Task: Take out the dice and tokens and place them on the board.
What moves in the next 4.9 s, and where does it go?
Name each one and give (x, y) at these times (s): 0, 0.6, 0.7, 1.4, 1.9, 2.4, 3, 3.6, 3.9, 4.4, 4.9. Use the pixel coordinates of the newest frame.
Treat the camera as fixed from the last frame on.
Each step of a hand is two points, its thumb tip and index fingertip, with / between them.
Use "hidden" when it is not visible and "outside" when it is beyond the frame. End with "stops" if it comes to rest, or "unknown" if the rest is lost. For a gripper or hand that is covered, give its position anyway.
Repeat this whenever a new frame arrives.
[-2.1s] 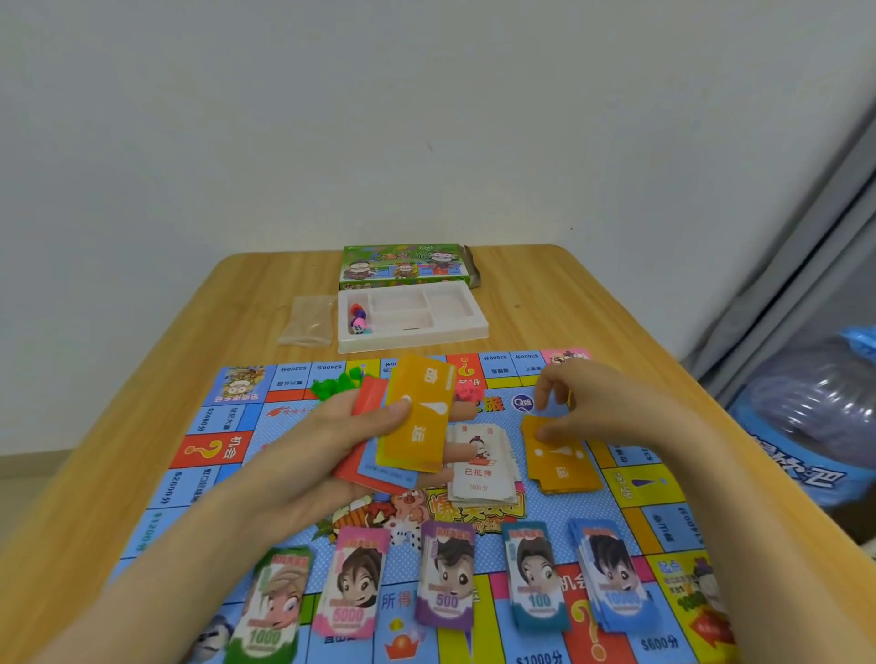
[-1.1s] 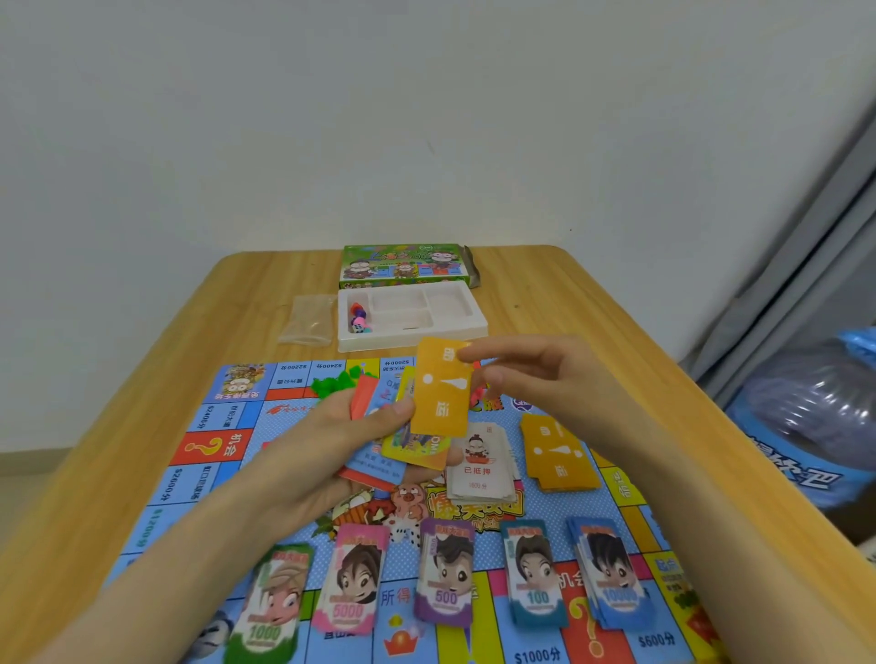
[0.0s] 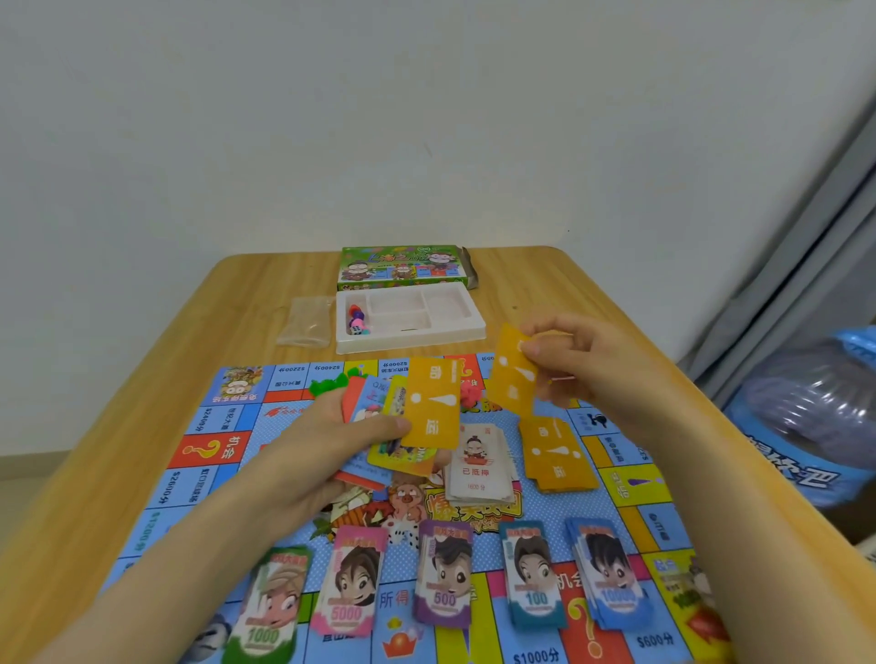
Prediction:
orange exclamation-mark card: (515, 370) (553, 446) (553, 448) (553, 452) (553, 452) hidden hidden hidden hidden hidden hidden
orange exclamation-mark card: (433, 403) (435, 404) (435, 403) (448, 399) (555, 385) (561, 441) (534, 463) stops
yellow picture card: (401, 434) (404, 435) (404, 435) (409, 433) (411, 418) (413, 415) (413, 416) (420, 418) (488, 401) (438, 437) (419, 436)
stack of red question-mark cards: (364, 431) (368, 432) (368, 433) (372, 431) (365, 428) (365, 427) (365, 427) (370, 434) (375, 432) (378, 434) (383, 445)
left hand: (413, 425)/(417, 406) (416, 428)/(422, 408) (417, 429)/(424, 407) (426, 428)/(440, 399) (422, 409)/(436, 395) (419, 410)/(431, 393) (418, 417)/(422, 396) (420, 407)/(437, 394) (410, 394)/(422, 427) (421, 412)/(424, 424) (398, 371)/(437, 429)
right hand: (519, 346)/(512, 342) (536, 425)/(536, 414) (535, 428)/(538, 407) (472, 389)/(447, 375) (532, 358)/(526, 348) (535, 414)/(533, 406) (521, 391)/(538, 387) (468, 427)/(427, 379) (483, 377)/(477, 365) (436, 424)/(446, 398) (412, 417)/(433, 396)

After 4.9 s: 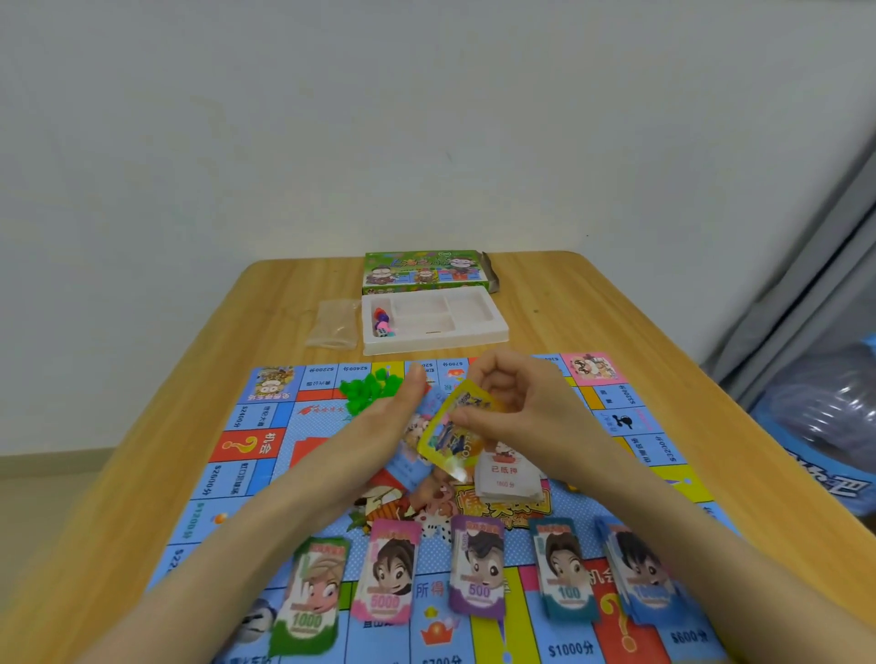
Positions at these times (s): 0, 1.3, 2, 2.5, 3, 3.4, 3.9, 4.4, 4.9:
yellow picture card: (458, 430) (429, 419) (395, 469) (386, 472) stops
stack of red question-mark cards: (418, 441) (344, 359) (349, 359) (360, 363) (340, 377) (311, 386) (317, 384) stops
left hand: (434, 369)/(467, 428) (345, 327)/(360, 328) (347, 326)/(359, 329) (360, 332)/(361, 330) (326, 315)/(368, 339) (304, 391)/(336, 367) (292, 376)/(319, 368) (281, 367)/(314, 363) (278, 366)/(312, 363)
right hand: (445, 414)/(466, 394) (418, 397)/(430, 399) (378, 456)/(382, 425) (401, 345)/(394, 351) (337, 363)/(352, 367) (313, 370)/(334, 367) (326, 376)/(329, 357) (335, 369)/(342, 350) (331, 367)/(339, 351)

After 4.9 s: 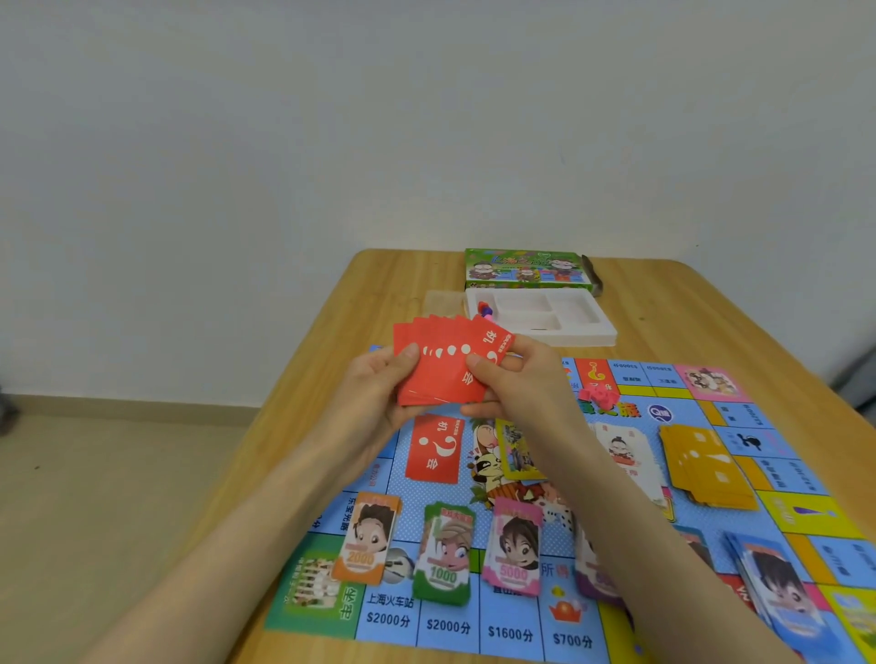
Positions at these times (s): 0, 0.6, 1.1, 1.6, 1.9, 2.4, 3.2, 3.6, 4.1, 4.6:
stack of red question-mark cards: (446, 360) (434, 379) (435, 393) (435, 385) (443, 358) (432, 444) stops
teal pawn: hidden hidden hidden hidden hidden hidden hidden hidden (497, 321) (406, 343)
left hand: (419, 343)/(447, 345) (442, 359)/(474, 350) (433, 349)/(485, 359) (433, 349)/(474, 364) (383, 322)/(415, 332) (361, 336)/(379, 327) (378, 357)/(394, 350) (376, 351)/(395, 347) (375, 354)/(393, 348) (421, 346)/(419, 331)
right hand: (464, 350)/(470, 336) (426, 372)/(438, 321) (412, 418)/(398, 327) (405, 432)/(413, 333) (406, 395)/(425, 315) (405, 479)/(430, 425) (512, 301)/(498, 304) (487, 320)/(498, 321) (509, 317)/(505, 314) (421, 349)/(418, 341)

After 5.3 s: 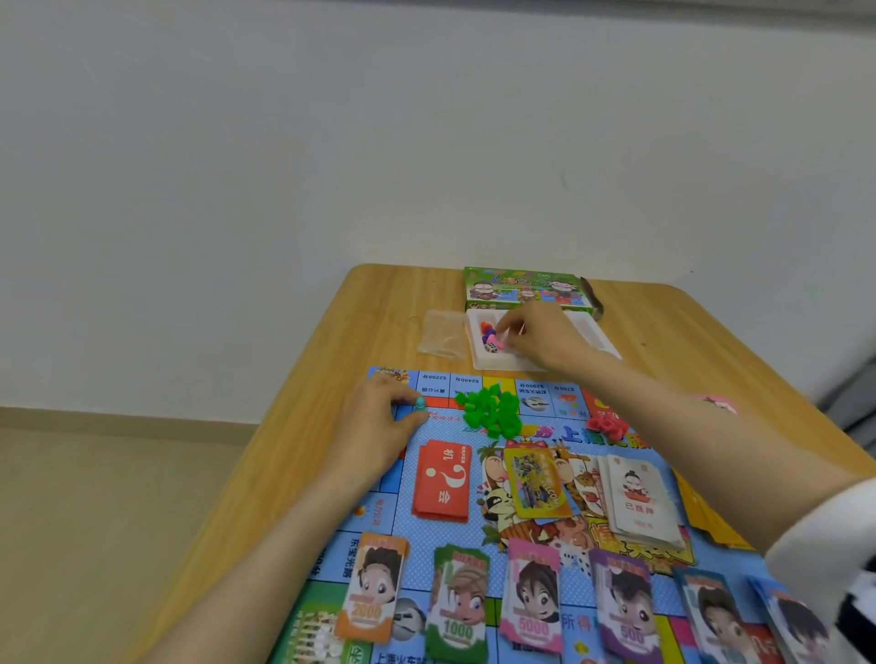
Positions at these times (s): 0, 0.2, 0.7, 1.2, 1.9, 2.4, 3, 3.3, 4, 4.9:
pink pawn: (495, 341) (495, 341) (493, 311) (431, 405) stops
purple pawn: (489, 334) (489, 334) (489, 334) (489, 334) (489, 334) (487, 332) (458, 304) (397, 357) (417, 419) (416, 417)
red pawn: (486, 327) (486, 327) (486, 327) (486, 327) (486, 327) (486, 327) (486, 327) (486, 327) (486, 327) (499, 308)
left hand: (425, 401)/(423, 394) (425, 403)/(424, 395) (424, 402)/(424, 391) (414, 404)/(422, 399) (405, 404)/(418, 385) (397, 402)/(416, 387) (408, 364)/(406, 344) (413, 356)/(411, 347) (429, 427)/(421, 420) (420, 389)/(398, 402)
right hand: (503, 334)/(497, 331) (498, 331)/(496, 330) (495, 305)/(498, 314) (432, 397)/(427, 396) (494, 311)/(477, 309) (491, 335)/(483, 325) (458, 301)/(465, 300) (404, 355)/(406, 359) (509, 292)/(503, 300) (501, 334)/(491, 347)

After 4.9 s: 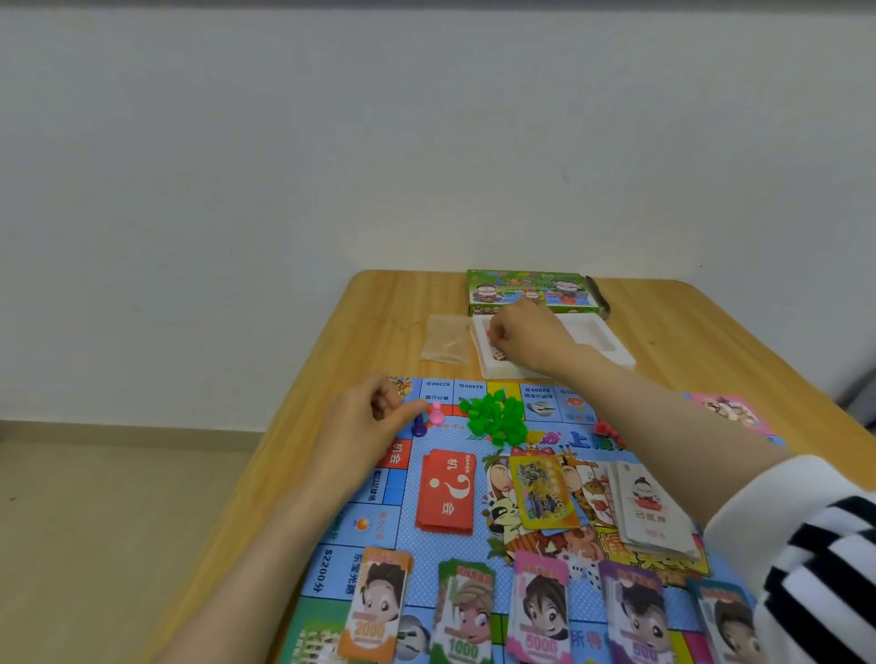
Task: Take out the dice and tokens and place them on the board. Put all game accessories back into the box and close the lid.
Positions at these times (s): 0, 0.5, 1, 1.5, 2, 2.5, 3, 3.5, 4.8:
red pawn: (503, 310) (510, 299) (451, 406) (439, 426) stops
small white die: (498, 356) (498, 356) (498, 356) (498, 356) (500, 354) (502, 353) (508, 340) (541, 371) (701, 440)
left hand: (422, 397)/(401, 411) (414, 389)/(399, 407) (410, 387)/(396, 408) (406, 387)/(394, 409) (404, 385)/(392, 406) (401, 385)/(391, 407) (399, 382)/(389, 403) (398, 385)/(390, 406) (389, 408)/(399, 387)
right hand: (505, 337)/(495, 351) (515, 304)/(504, 296) (441, 418)/(441, 405) (440, 429)/(443, 406) (469, 391)/(452, 389) (507, 351)/(498, 340) (507, 349)/(511, 342) (535, 385)/(525, 374) (757, 428)/(733, 412)

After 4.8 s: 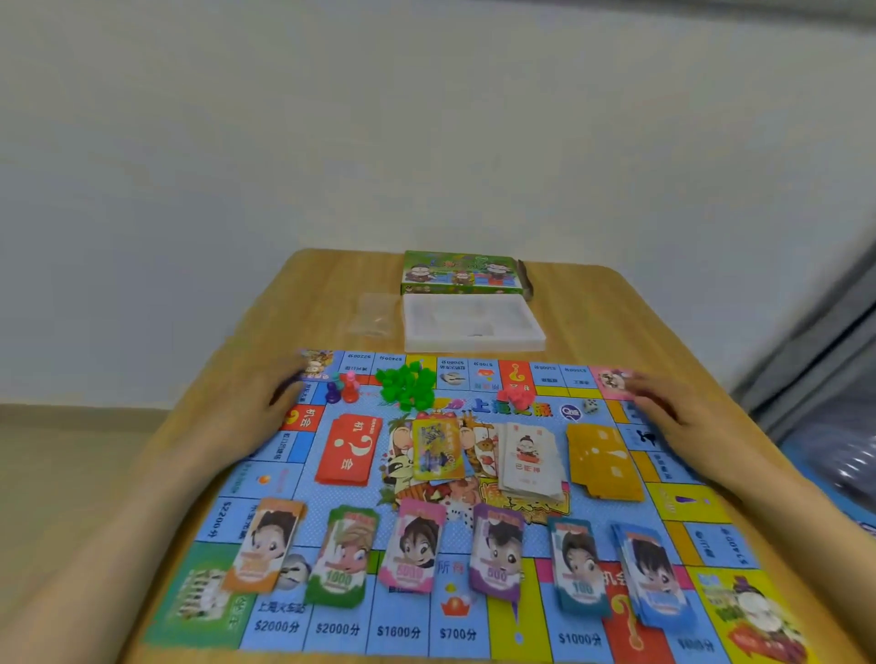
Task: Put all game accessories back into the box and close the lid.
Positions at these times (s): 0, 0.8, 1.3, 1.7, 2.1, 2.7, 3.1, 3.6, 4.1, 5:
stack of blue play money: (654, 575) (654, 575) (654, 575) (654, 575) (654, 575) (654, 575) (648, 575) (648, 574) (652, 574) (580, 566)
left hand: (304, 378)/(318, 360) (306, 381)/(310, 349) (306, 383)/(306, 349) (307, 383)/(307, 349) (300, 373)/(303, 339) (300, 381)/(302, 352) stops
right hand: (631, 394)/(617, 381) (622, 405)/(615, 370) (621, 409)/(616, 375) (623, 409)/(615, 377) (625, 409)/(619, 378) (633, 543)/(610, 503) (614, 566)/(605, 519) (615, 561)/(613, 516) (630, 562)/(646, 536) (550, 564)/(553, 502)

